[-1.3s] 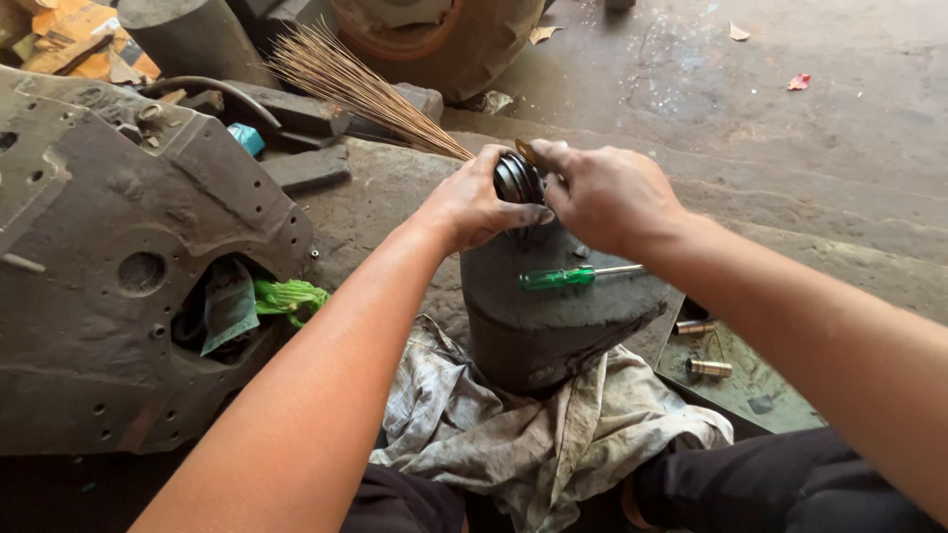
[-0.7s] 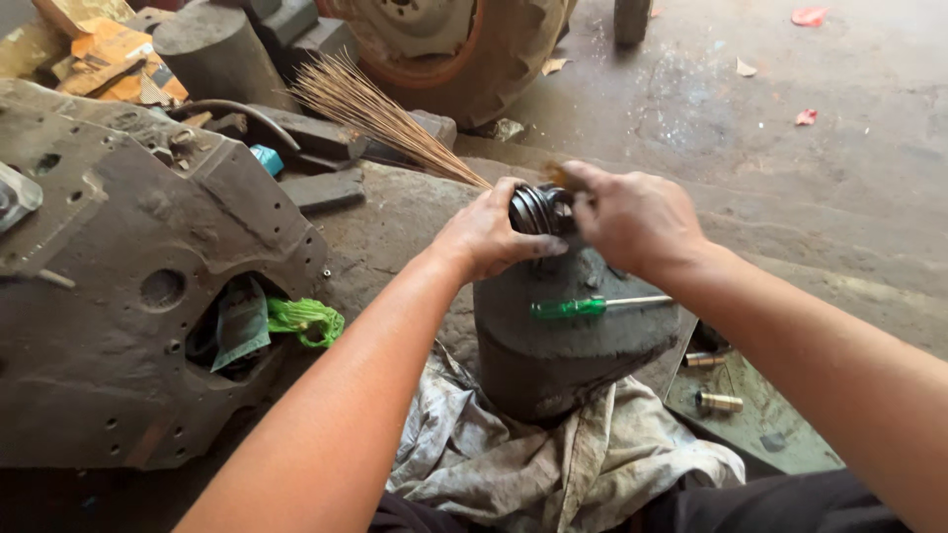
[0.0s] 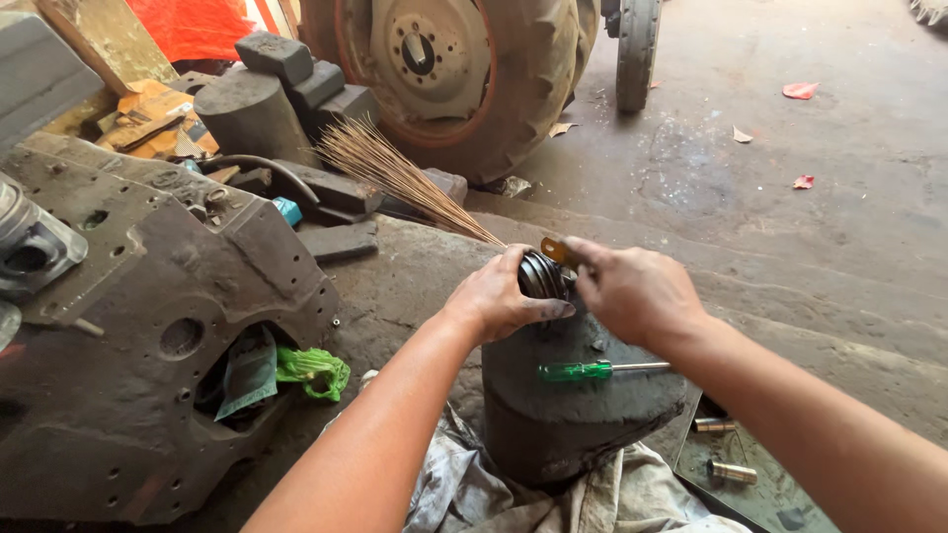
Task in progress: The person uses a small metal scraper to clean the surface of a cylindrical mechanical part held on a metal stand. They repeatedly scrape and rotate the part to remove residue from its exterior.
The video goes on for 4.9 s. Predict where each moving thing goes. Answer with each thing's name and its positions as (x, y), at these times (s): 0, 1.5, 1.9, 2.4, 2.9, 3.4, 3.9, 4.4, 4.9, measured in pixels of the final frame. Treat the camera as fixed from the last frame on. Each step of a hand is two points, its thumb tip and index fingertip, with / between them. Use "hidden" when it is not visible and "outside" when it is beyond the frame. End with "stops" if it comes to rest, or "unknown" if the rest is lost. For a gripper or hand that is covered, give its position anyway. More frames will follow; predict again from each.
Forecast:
grooved metal piston: (544, 277) (549, 286) (562, 287) (564, 284) (572, 290) (561, 287) stops
small flat brass-colored scraper: (558, 252) (564, 259) (583, 265) (590, 246) (600, 245) (575, 254) (580, 251) (589, 241) (581, 247)
left hand: (567, 317)/(525, 255) (569, 327)/(532, 254) (571, 333)/(541, 246) (577, 326)/(541, 250) (587, 337)/(548, 251) (573, 328)/(539, 252) (581, 322)/(539, 257) stops
right hand: (582, 276)/(570, 241) (588, 277)/(574, 243) (600, 278)/(584, 254) (602, 269)/(607, 254) (592, 265)/(597, 248) (575, 268)/(580, 248) stops

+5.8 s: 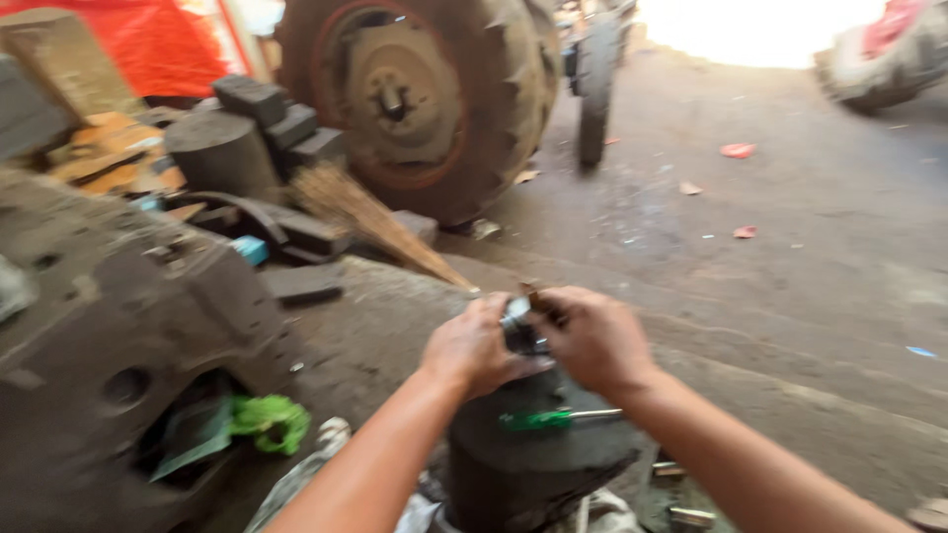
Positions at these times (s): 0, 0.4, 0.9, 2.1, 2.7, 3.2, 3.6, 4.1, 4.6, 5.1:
small flat brass-colored scraper: (535, 299) (551, 287) (544, 300) (548, 297) (554, 292) (552, 295) (550, 292) (557, 286) (552, 296) (547, 306)
right hand: (533, 314)/(536, 296) (534, 310)/(539, 295) (535, 317)/(536, 305) (542, 310)/(548, 304) (546, 313)/(546, 306) (545, 311)/(547, 301) (541, 313)/(548, 315) (541, 309)/(544, 305) (543, 317)/(546, 305) (546, 323)/(554, 319)

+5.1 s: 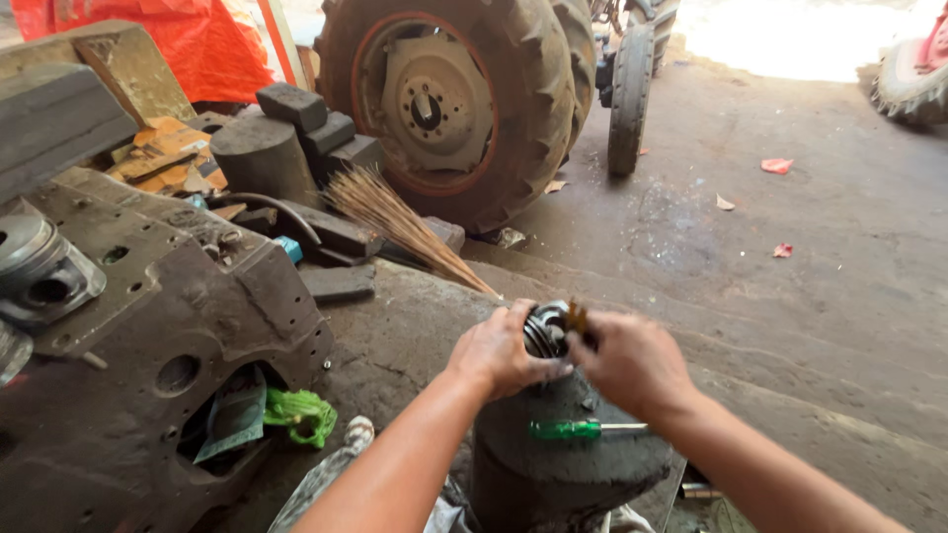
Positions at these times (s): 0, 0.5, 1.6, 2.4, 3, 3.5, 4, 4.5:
small flat brass-colored scraper: (576, 317) (583, 313) (603, 308) (595, 312) (590, 312) (581, 299) (584, 314) (646, 305)
right hand: (575, 334)/(583, 331) (581, 331)/(586, 329) (591, 327)/(597, 328) (589, 329)/(593, 321) (576, 332)/(576, 317) (569, 316)/(566, 311) (570, 328)/(569, 326) (632, 324)/(635, 325)

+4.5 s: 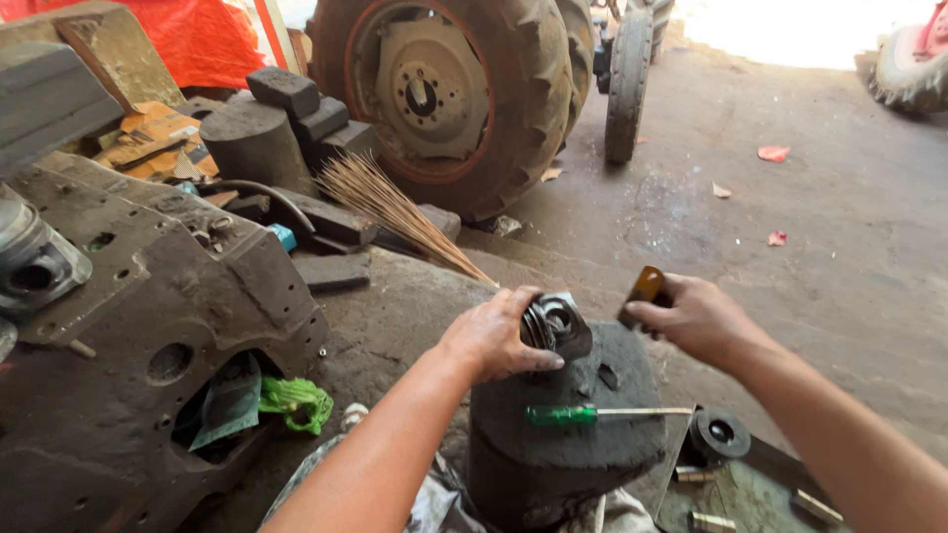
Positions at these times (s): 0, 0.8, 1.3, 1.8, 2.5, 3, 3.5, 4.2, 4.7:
small flat brass-colored scraper: (643, 292) (604, 348) (604, 348) (604, 348) (606, 354) (607, 353) (601, 348) (616, 352) (597, 339)
right hand: (628, 311)/(631, 313) (617, 465)/(627, 466) (566, 489)/(562, 461) (592, 388)/(582, 369) (607, 355)/(609, 340) (626, 373)/(620, 349) (623, 374)/(619, 358) (600, 318)/(593, 312) (579, 310)/(581, 312)

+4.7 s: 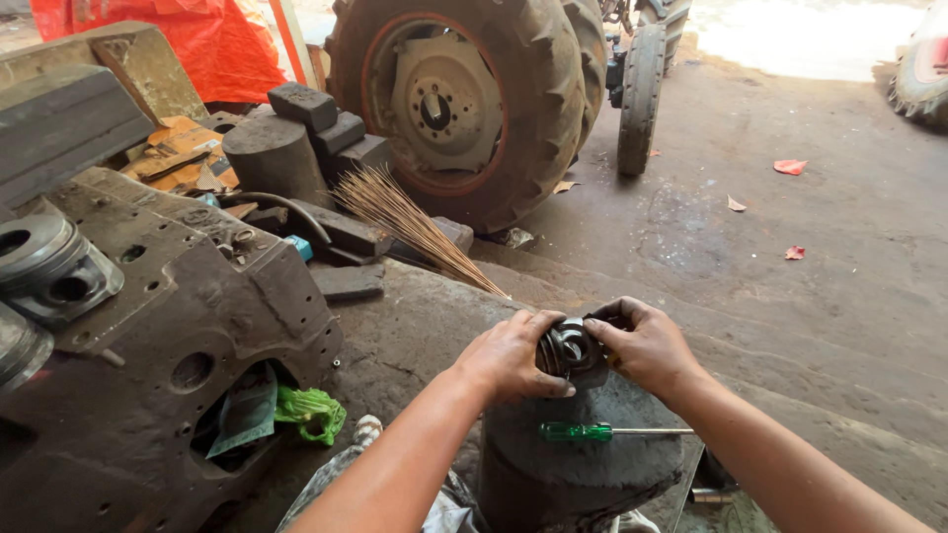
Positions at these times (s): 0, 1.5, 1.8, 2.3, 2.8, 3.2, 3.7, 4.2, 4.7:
grooved metal piston: (570, 352) (561, 335) (568, 339) (565, 340) (565, 340) (567, 337) (565, 324) (541, 315) (543, 323)
left hand: (568, 398)/(560, 314) (572, 381)/(543, 309) (567, 385)/(544, 307) (567, 389)/(546, 304) (565, 391)/(555, 306) (568, 387)/(546, 314) (571, 372)/(546, 295) (551, 355)/(526, 284) (550, 372)/(520, 289)
right hand: (593, 325)/(594, 326) (589, 362)/(563, 311) (604, 363)/(570, 310) (597, 360)/(566, 306) (609, 355)/(581, 311) (589, 365)/(568, 308) (596, 355)/(579, 305) (577, 362)/(560, 307) (574, 376)/(554, 310)

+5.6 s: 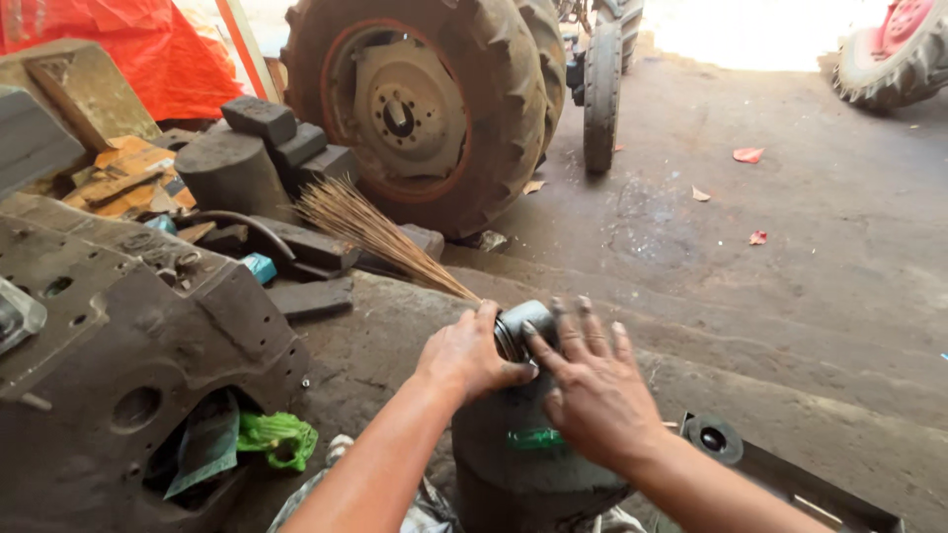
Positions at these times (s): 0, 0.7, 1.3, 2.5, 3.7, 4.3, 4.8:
grooved metal piston: (523, 332) (523, 330) (524, 332) (529, 333) (521, 351) (523, 351) (532, 344)
left hand: (532, 377)/(489, 309) (532, 371)/(492, 315) (530, 373)/(497, 315) (534, 376)/(504, 312) (535, 397)/(501, 295) stops
right hand: (557, 392)/(535, 321) (577, 397)/(547, 314) (587, 396)/(550, 308) (576, 386)/(548, 303) (546, 384)/(524, 303) (551, 377)/(529, 303) (584, 384)/(551, 310)

